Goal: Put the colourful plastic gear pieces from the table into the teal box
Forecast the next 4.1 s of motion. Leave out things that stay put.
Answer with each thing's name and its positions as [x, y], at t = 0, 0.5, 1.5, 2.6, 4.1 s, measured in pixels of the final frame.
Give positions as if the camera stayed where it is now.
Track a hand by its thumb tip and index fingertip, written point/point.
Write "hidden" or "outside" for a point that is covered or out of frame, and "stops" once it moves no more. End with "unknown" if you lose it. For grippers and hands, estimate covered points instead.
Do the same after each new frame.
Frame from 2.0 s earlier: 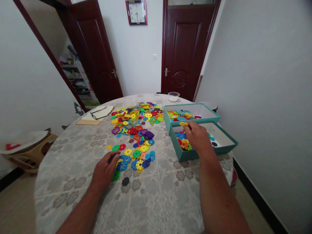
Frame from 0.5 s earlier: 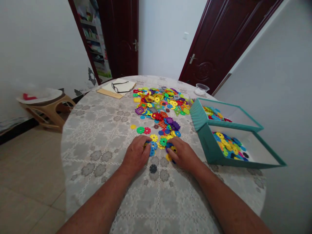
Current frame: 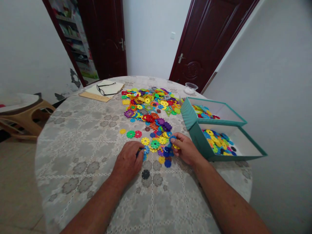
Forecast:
bunch of yellow and blue gears: [175, 143] [221, 130] hidden hidden hidden
small bunch of green and yellow gears: [155, 144] [155, 144] [153, 148] [187, 99] hidden
left hand: [143, 151]/[146, 150] [135, 144]/[135, 143] [137, 146]/[138, 145] [134, 145]/[137, 146] [145, 162]/[141, 143]
right hand: [171, 140]/[172, 140] [214, 127]/[212, 126] [156, 155]/[152, 146] [191, 100]/[189, 100] [166, 146]/[163, 142]

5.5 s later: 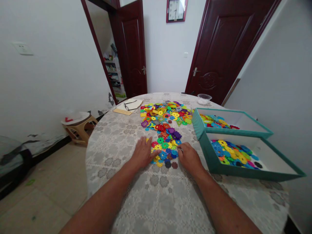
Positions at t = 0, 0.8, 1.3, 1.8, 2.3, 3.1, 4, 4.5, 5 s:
bunch of dark blue and purple gears: [169, 158] [178, 155] [182, 156] [179, 153] [202, 139] hidden hidden hidden hidden
bunch of yellow gears: hidden hidden hidden hidden hidden [164, 156] [165, 157] [170, 155] [172, 149]
left hand: [159, 151]/[151, 138] [170, 154]/[171, 141] [149, 136]/[151, 136] [151, 137]/[153, 137] [151, 136]/[152, 137] [151, 137]/[153, 137] [159, 152]/[164, 151] [160, 149]/[163, 149] [160, 147]/[162, 148]
right hand: [180, 149]/[177, 149] [177, 161]/[173, 149] [181, 158]/[178, 153] [178, 152]/[177, 151] [202, 138]/[201, 135] [221, 138]/[216, 132] [161, 160]/[163, 149] [167, 158]/[167, 156] [172, 151]/[172, 153]

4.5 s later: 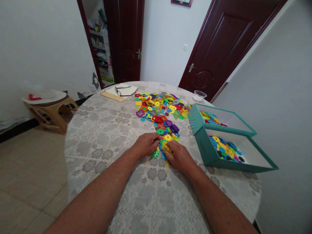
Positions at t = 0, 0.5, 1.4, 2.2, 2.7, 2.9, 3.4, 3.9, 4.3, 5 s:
bunch of yellow gears: [167, 148] [170, 143] hidden hidden hidden hidden hidden hidden hidden hidden
bunch of green, yellow and blue gears: hidden hidden [165, 145] [166, 145] [163, 145] [166, 145] [180, 140] [232, 133] hidden hidden
left hand: [158, 142]/[161, 141] [158, 139]/[160, 140] [158, 143]/[162, 139] [159, 148]/[165, 145] [160, 151]/[167, 144] [160, 154]/[167, 141] [161, 154]/[167, 142] [160, 141]/[162, 139] [157, 136]/[159, 134] [156, 136]/[159, 135]
right hand: [165, 152]/[165, 149] [171, 145]/[171, 146] [195, 140]/[195, 133] [171, 149]/[170, 146] [165, 148]/[165, 147] [168, 145]/[168, 145] [179, 138]/[178, 142] [228, 133]/[229, 132] [232, 137]/[229, 129] [158, 156]/[162, 149]

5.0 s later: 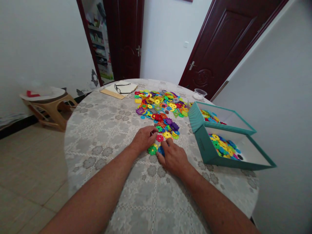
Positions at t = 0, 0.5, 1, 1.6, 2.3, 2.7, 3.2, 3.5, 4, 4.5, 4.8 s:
bunch of light blue gears: [161, 151] [169, 148] [182, 140] [229, 133] hidden hidden hidden hidden hidden hidden hidden
bunch of brown, yellow and blue gears: [175, 161] [175, 161] [175, 161] [175, 161] [175, 161] [176, 161] [179, 153] [178, 152] [178, 152] [171, 150] [171, 151]
right hand: [158, 153]/[162, 147] [167, 147]/[168, 146] [177, 138]/[175, 137] [225, 129]/[223, 127] [208, 135]/[205, 134] [178, 167]/[177, 164] [180, 157]/[178, 151] [180, 157]/[179, 154] [178, 155]/[178, 152] [170, 155]/[167, 148] [170, 155]/[169, 150]

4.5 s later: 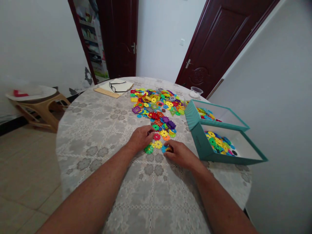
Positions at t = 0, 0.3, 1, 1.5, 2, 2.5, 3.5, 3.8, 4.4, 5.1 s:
bunch of brown, yellow and blue gears: [168, 149] [168, 149] [163, 145] [164, 142] [224, 130] hidden hidden hidden hidden hidden
green gear stacked on yellow gear: [149, 150] [149, 150] [149, 150] [149, 150] [149, 150] [149, 150] [156, 150] [160, 151] [165, 154] [210, 129]
right hand: [167, 154]/[163, 147] [167, 153]/[166, 148] [159, 148]/[158, 142] [163, 144]/[162, 138] [225, 134]/[226, 124] [147, 154]/[149, 145] [155, 154]/[158, 151] [160, 153]/[161, 153] [166, 159]/[165, 154] [209, 130]/[207, 125]

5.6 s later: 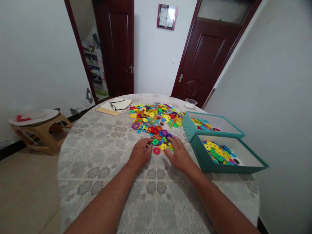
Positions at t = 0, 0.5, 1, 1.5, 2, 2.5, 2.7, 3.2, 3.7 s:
bunch of large purple gears: [167, 135] [165, 141] [162, 148] [177, 154] [178, 152] [177, 155] [177, 157] [178, 154] [182, 145]
cluster of red and multicoloured gears: [155, 131] [152, 131] [155, 148] [159, 151] stops
left hand: [150, 145]/[153, 142] [147, 146]/[148, 135] [154, 149]/[154, 144] [156, 155]/[156, 152] [151, 151]/[158, 146] [149, 151]/[157, 145] [149, 151]/[157, 145] [148, 150]/[156, 142] [149, 149]/[156, 142]
right hand: [167, 148]/[168, 137] [152, 134]/[155, 127] [159, 149]/[154, 143] [178, 142]/[177, 138] [180, 140]/[179, 135] [181, 142]/[176, 140] [180, 147]/[175, 141] [179, 152]/[175, 148] [182, 145]/[181, 139]

